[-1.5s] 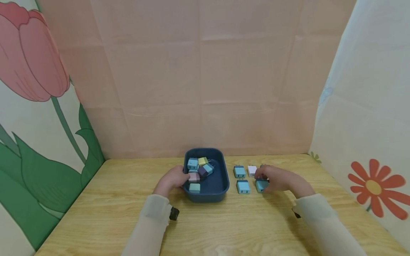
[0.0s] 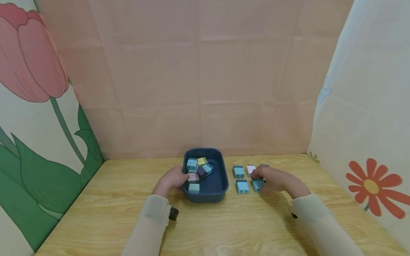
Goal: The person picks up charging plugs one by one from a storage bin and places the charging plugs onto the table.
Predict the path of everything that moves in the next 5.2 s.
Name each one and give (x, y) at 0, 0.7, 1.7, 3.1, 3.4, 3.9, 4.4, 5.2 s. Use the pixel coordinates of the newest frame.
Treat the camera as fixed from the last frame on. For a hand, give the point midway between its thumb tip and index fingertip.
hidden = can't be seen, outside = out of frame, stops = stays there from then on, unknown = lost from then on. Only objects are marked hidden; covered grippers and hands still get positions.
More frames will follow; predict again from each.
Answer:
right hand: (266, 186) (262, 181) (238, 181) (204, 190) (203, 191) (204, 190) (209, 190) (212, 190)

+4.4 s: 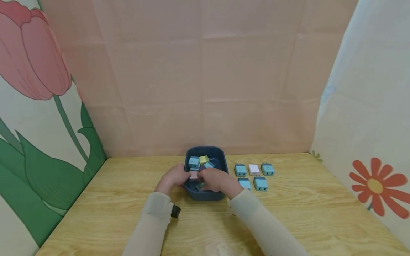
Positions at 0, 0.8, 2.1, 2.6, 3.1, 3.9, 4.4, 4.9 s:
mint green charging plug: (201, 186) (203, 187) (205, 186) (205, 186) (205, 186) (207, 186) (212, 180) (225, 173)
right hand: (211, 188) (214, 188) (216, 187) (216, 187) (216, 187) (217, 187) (222, 182) (234, 173)

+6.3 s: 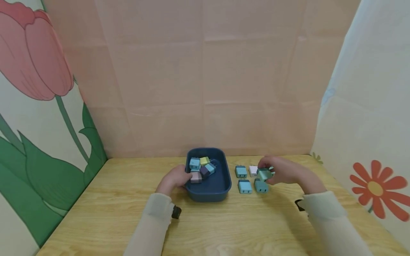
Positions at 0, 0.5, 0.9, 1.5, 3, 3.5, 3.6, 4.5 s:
mint green charging plug: (265, 174) (274, 176) (279, 178) (279, 182) (277, 186) stops
right hand: (272, 177) (281, 178) (287, 180) (288, 183) (286, 186) stops

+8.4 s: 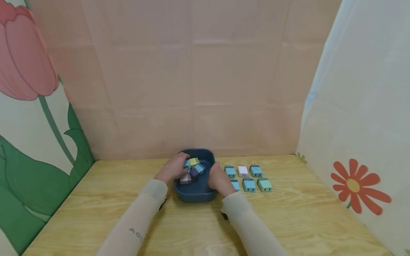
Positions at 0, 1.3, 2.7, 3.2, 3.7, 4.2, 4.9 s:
blue charging plug: (187, 164) (186, 162) (167, 166) (166, 172) (166, 175) stops
left hand: (199, 162) (199, 160) (180, 166) (180, 171) (180, 173) (180, 175) (175, 175)

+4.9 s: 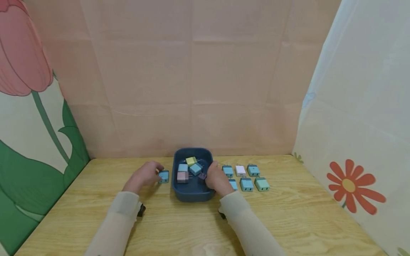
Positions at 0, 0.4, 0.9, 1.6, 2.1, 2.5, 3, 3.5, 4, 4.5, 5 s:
pink charging plug: (183, 177) (183, 177) (183, 177) (183, 177) hidden hidden hidden (190, 181) stops
left hand: (173, 175) (173, 175) (179, 165) (192, 165) (199, 173) (199, 179) (197, 179) (198, 183) (202, 184) stops

